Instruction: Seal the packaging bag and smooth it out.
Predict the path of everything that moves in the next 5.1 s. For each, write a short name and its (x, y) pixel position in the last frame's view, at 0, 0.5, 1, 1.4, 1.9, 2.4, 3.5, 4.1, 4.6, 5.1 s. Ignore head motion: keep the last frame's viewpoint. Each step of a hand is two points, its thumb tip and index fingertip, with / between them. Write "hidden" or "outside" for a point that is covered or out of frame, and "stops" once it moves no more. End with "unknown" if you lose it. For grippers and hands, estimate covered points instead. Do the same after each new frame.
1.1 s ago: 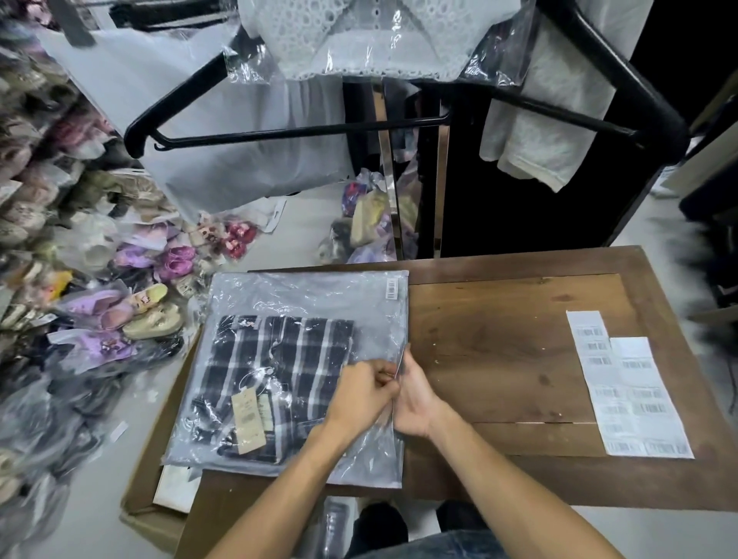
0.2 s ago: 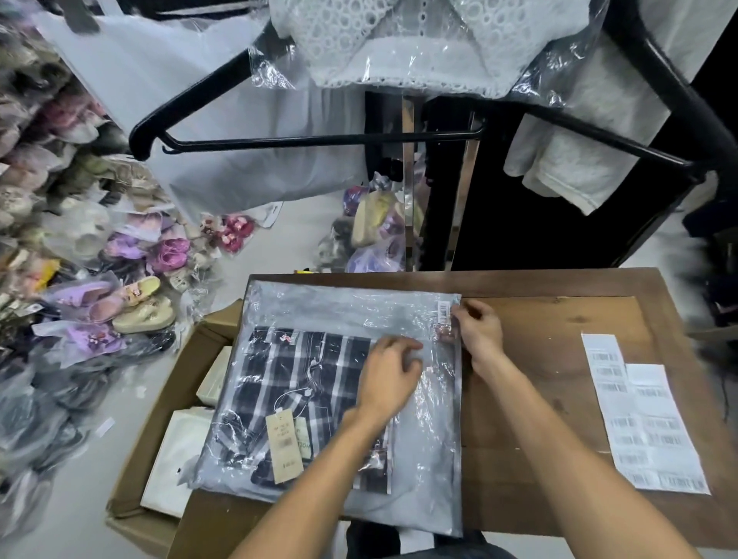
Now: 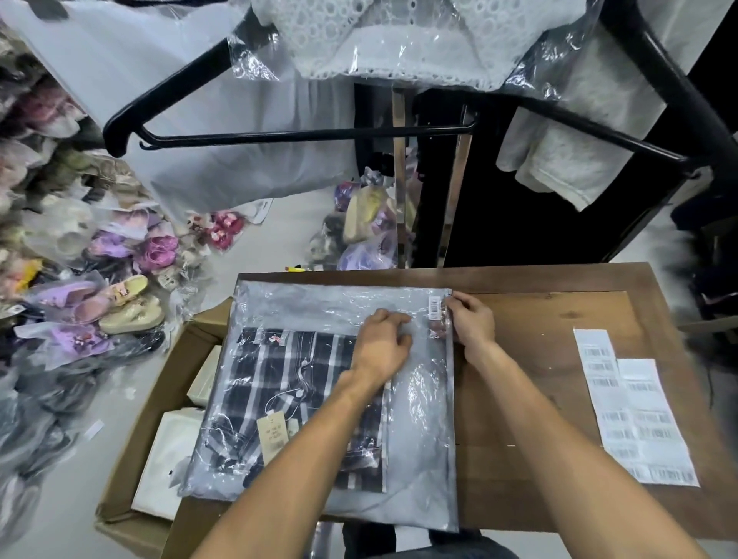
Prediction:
left hand: (408, 334)/(409, 317) (430, 305)/(441, 291) (432, 318)/(434, 291) (431, 318)/(435, 291) (429, 318)/(445, 286) (437, 317)/(451, 285) (440, 342)/(443, 290) (448, 406)/(437, 341) (450, 400)/(442, 335) (445, 459)/(448, 381)
right hand: (444, 300)/(443, 297) (448, 286)/(447, 296) (449, 291)/(447, 298) (449, 294)/(448, 297) (451, 287)/(451, 295) (451, 305)/(451, 311) (450, 352)/(449, 362) (450, 372)/(449, 387) (455, 412)/(453, 418) (454, 405)/(454, 411)

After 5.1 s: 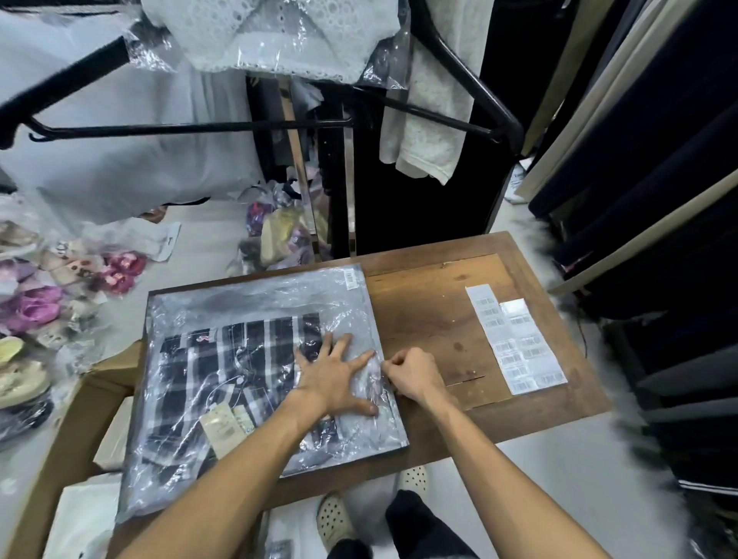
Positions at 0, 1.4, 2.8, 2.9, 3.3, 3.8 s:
clear packaging bag with folded plaid shirt: (263, 378) (271, 347) (367, 377) (367, 375) (363, 382) (354, 364)
left hand: (380, 411)/(374, 347) (315, 328)/(307, 304) (352, 361)/(331, 336) (354, 368)/(326, 341) (359, 393)/(324, 351) (354, 386)/(323, 345)
right hand: (382, 365)/(383, 372) (338, 390)/(338, 367) (355, 325)/(365, 289) (367, 330)/(372, 296) (391, 359)/(397, 333) (393, 364)/(407, 336)

